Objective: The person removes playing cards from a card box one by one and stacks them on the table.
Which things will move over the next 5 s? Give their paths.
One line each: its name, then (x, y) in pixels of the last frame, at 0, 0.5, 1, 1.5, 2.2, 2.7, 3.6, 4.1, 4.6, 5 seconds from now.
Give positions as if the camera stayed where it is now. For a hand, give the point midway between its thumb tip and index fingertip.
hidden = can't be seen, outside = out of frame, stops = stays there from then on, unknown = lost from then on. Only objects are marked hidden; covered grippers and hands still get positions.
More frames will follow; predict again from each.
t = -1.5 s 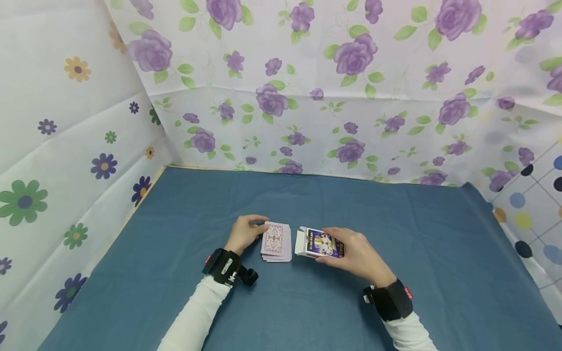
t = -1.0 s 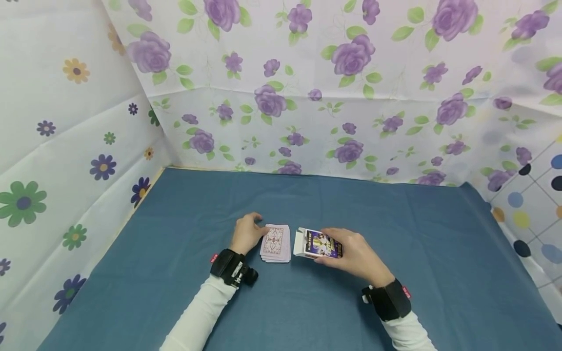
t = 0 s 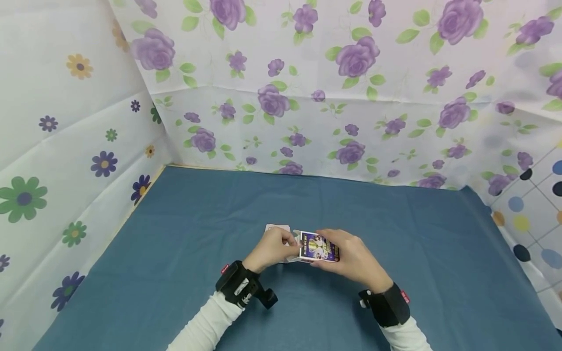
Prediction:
red-backed playing card: hidden (297, 241) (291, 238) (279, 229) (268, 235) (272, 240) (283, 239) stops
left hand: (295, 250) (293, 247) (279, 231) (269, 213) (264, 218) (267, 223) (296, 234) (295, 247) (294, 247) (291, 241)

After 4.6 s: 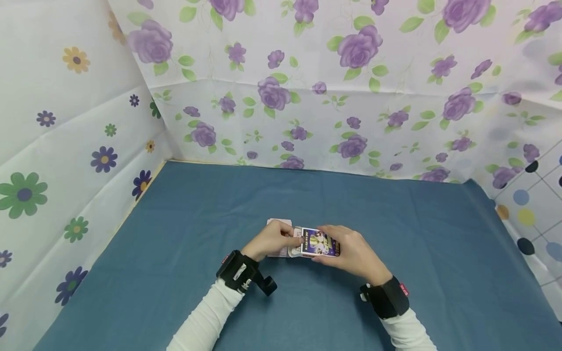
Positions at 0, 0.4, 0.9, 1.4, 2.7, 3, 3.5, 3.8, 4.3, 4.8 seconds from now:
red-backed playing card: (298, 238) (300, 237) (293, 234) (282, 221) (285, 237) stops
left hand: (295, 242) (292, 235) (275, 224) (268, 207) (278, 212) (298, 235) (297, 243) (297, 240) (293, 243) (291, 231)

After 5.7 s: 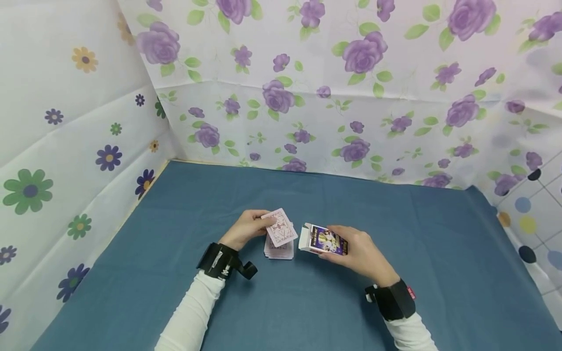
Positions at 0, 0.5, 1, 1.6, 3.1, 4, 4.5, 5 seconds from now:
red-backed playing card: (279, 227) (277, 238) (282, 233) (282, 233) (282, 233) hidden hidden hidden
red-backed playing card: hidden hidden hidden hidden (300, 217) (281, 232) (280, 236) (280, 236)
left hand: (273, 216) (272, 221) (273, 220) (300, 242) (276, 217) (275, 219) (271, 222) (290, 227)

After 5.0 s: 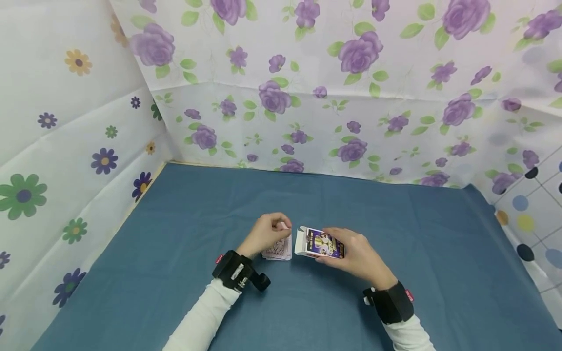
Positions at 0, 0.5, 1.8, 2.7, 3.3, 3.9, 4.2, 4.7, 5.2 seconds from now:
red-backed playing card: hidden hidden (288, 258) (246, 230) (258, 239) stops
left hand: (287, 228) (298, 241) (295, 243) (266, 212) (266, 221) (266, 223) (284, 226) (294, 252) (292, 248)

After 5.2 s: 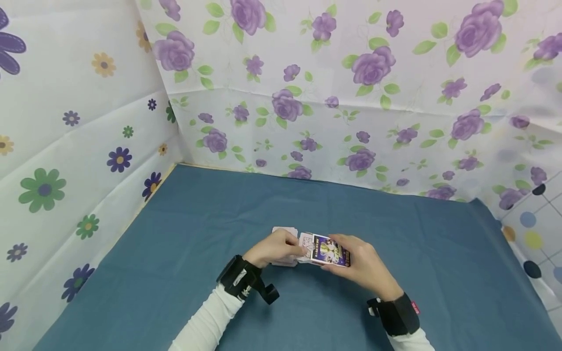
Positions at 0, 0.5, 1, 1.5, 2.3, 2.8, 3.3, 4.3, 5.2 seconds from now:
red-backed playing card: (306, 245) (304, 232) (279, 233) (284, 242) (284, 242) (284, 242) (284, 242) (284, 242) hidden
red-backed playing card: hidden hidden hidden hidden hidden (305, 249) (296, 239) (275, 244) (294, 234)
left hand: (301, 253) (286, 226) (269, 216) (270, 223) (304, 252) (297, 248) (279, 225) (271, 222) (300, 234)

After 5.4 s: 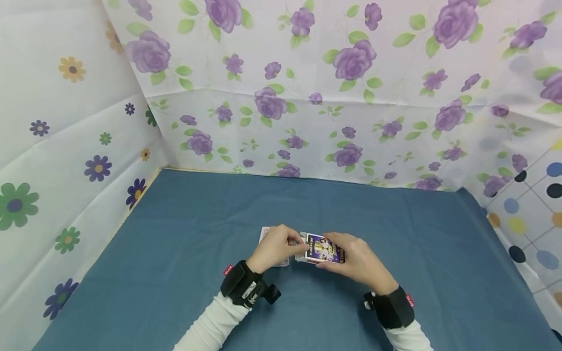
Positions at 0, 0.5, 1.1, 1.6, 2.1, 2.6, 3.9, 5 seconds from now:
red-backed playing card: hidden hidden (293, 237) (278, 223) (265, 231) (265, 239) (259, 247) (259, 247)
left hand: (301, 245) (297, 251) (286, 239) (269, 218) (260, 216) (260, 224) (296, 252) (261, 218)

